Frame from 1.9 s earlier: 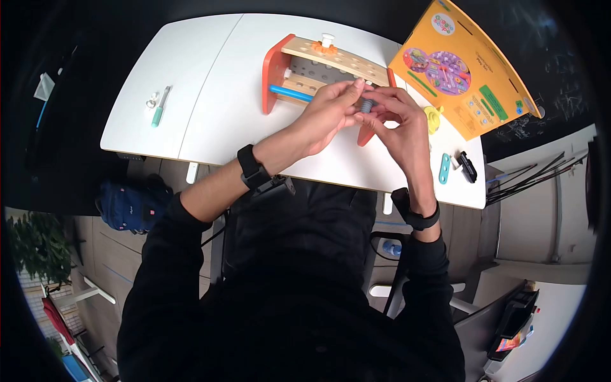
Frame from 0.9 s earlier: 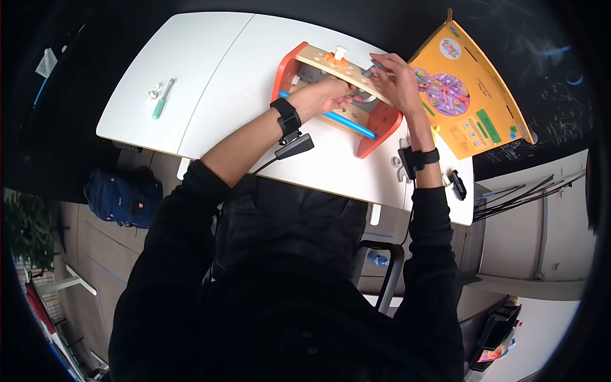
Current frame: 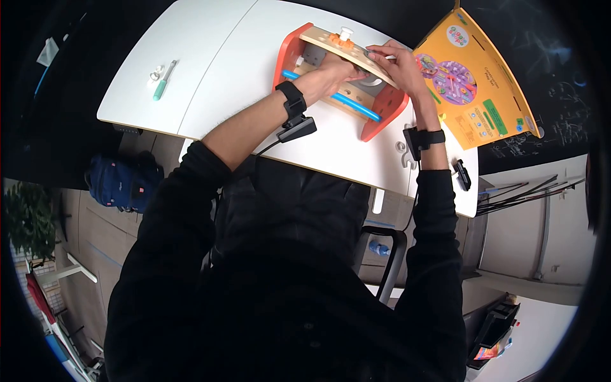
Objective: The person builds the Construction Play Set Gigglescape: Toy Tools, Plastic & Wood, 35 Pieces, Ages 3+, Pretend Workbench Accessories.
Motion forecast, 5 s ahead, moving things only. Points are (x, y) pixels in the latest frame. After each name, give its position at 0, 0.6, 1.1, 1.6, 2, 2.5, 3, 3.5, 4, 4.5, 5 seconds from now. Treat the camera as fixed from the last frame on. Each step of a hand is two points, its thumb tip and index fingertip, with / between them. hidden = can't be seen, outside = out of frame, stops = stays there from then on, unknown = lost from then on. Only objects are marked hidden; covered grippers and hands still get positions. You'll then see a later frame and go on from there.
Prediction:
left hand: (362, 66)/(364, 55) (363, 70)/(365, 58) (360, 75)/(367, 60) (358, 72)/(363, 59) (358, 74)/(361, 59) (358, 73)/(360, 61) (355, 76)/(359, 60) (351, 72)/(354, 53) (355, 73)/(360, 54) (351, 81)/(360, 78) (309, 53)/(297, 31)
right hand: (370, 52)/(368, 47) (368, 53)/(366, 48) (368, 53)/(367, 49) (368, 53)/(367, 48) (366, 55)/(367, 51) (367, 55)/(368, 51) (366, 55)/(367, 50) (366, 55)/(367, 50) (366, 55)/(368, 50) (392, 66)/(399, 61) (400, 86)/(407, 64)

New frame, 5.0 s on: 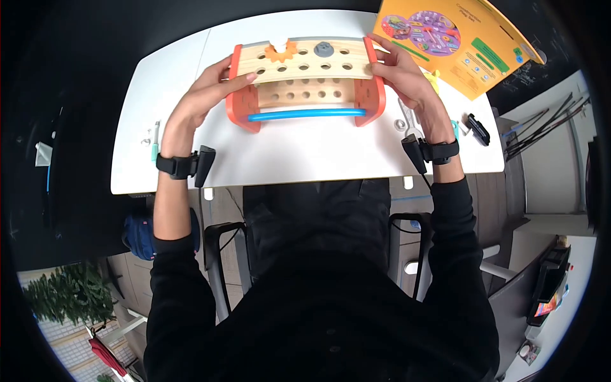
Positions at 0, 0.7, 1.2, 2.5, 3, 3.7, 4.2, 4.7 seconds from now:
wooden toy workbench with red ends: (305, 81) (321, 92) (317, 92) (325, 94) (319, 92) stops
gray toy bolt: (324, 49) (340, 95) (334, 115) (331, 114) (336, 113) (340, 118) stops
white toy bolt: (464, 128) (464, 128) (464, 128) (450, 88) (372, 78) (371, 87) (377, 79) (378, 79)
left hand: (256, 77)/(242, 55) (272, 122)/(263, 77) (271, 119)/(261, 85) (305, 60)/(298, 46) (301, 62)/(293, 45) (372, 82)/(384, 71) (370, 67)/(383, 61) (371, 70)/(378, 49)
right hand: (366, 66)/(368, 37) (379, 122)/(393, 61) (391, 117)/(386, 82) (450, 92)/(449, 78) (370, 82)/(362, 66) (358, 77)/(371, 65) (373, 103)/(382, 71) (382, 90)/(382, 49)

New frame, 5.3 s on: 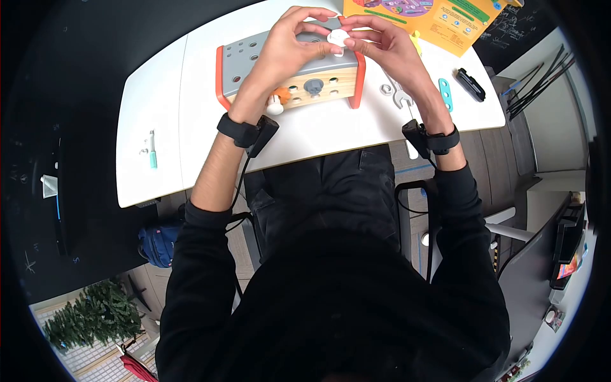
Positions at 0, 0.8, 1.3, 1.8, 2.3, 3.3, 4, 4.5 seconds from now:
left hand: (341, 51)/(337, 17) (323, 30)/(321, 16) (315, 18)/(322, 22) stops
right hand: (349, 40)/(342, 24) (354, 32)/(344, 22) (367, 17)/(358, 7) (341, 30)/(336, 6) (365, 32)/(352, 10) (328, 36)/(329, 17) (344, 48)/(343, 39) (371, 37)/(366, 32)

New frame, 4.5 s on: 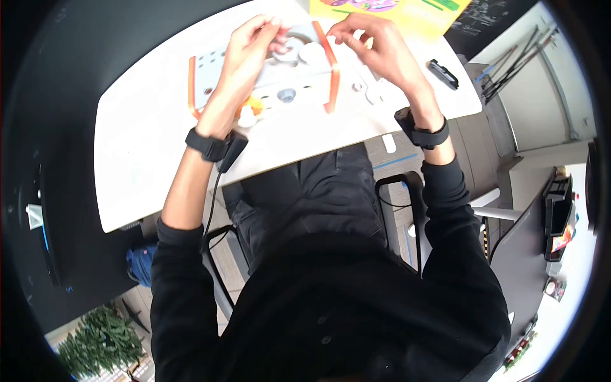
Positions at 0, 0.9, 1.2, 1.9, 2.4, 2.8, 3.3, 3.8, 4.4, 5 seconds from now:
yellow and gray toy circular saw: hidden (379, 52) (378, 49) outside (178, 27) (193, 44) (182, 50) (182, 49) (178, 45) (178, 45)
teal three-hole strip: hidden (417, 79) (418, 82) (418, 82) (418, 82) (418, 82) (419, 78) (419, 74) (259, 73) (230, 68)
left hand: (278, 20)/(288, 28) (239, 52)/(240, 38) (240, 50)/(238, 39) (245, 46)/(239, 29) (179, 43)/(168, 14) (190, 40)/(199, 16) (203, 55)/(196, 24) (197, 60)/(194, 53) (251, 118)/(253, 79) (229, 105)/(215, 69)
right hand: (338, 37)/(333, 32) (410, 78)/(415, 72) (371, 74)/(390, 73) (323, 50)/(319, 22) (268, 100)/(254, 65) (267, 86)/(255, 57) (364, 68)/(363, 63) (418, 81)/(427, 75) (267, 84)/(276, 71) (313, 41)/(312, 33)

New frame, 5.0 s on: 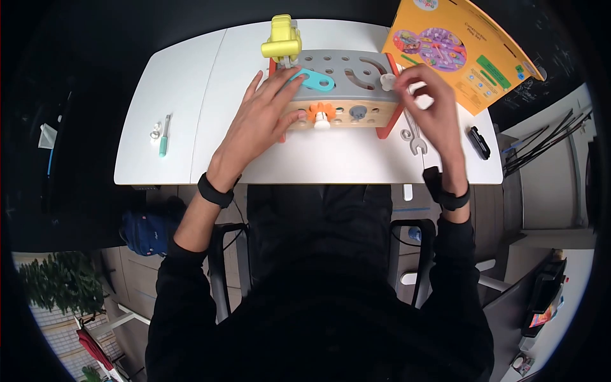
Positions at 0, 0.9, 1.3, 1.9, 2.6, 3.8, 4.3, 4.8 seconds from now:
gray toy wrench: (415, 136) (394, 151) (390, 149) (387, 164) (349, 142) (346, 131) stops
light gray toy nut: (406, 135) (396, 166) (387, 166) hidden hidden hidden hidden hidden
left hand: (303, 113)/(302, 75) (359, 181)/(380, 160) (359, 200)/(379, 167) (314, 169)/(318, 130) (336, 172)/(348, 138) (314, 172)/(319, 159) (237, 170)/(227, 151) (233, 168)/(227, 146)
right hand: (398, 87)/(400, 80) (406, 192)/(397, 160) (391, 194)/(393, 155) (399, 207)/(395, 186) (399, 182)/(397, 166) (411, 176)/(410, 164) (413, 173)/(409, 154) (409, 172)/(409, 164)

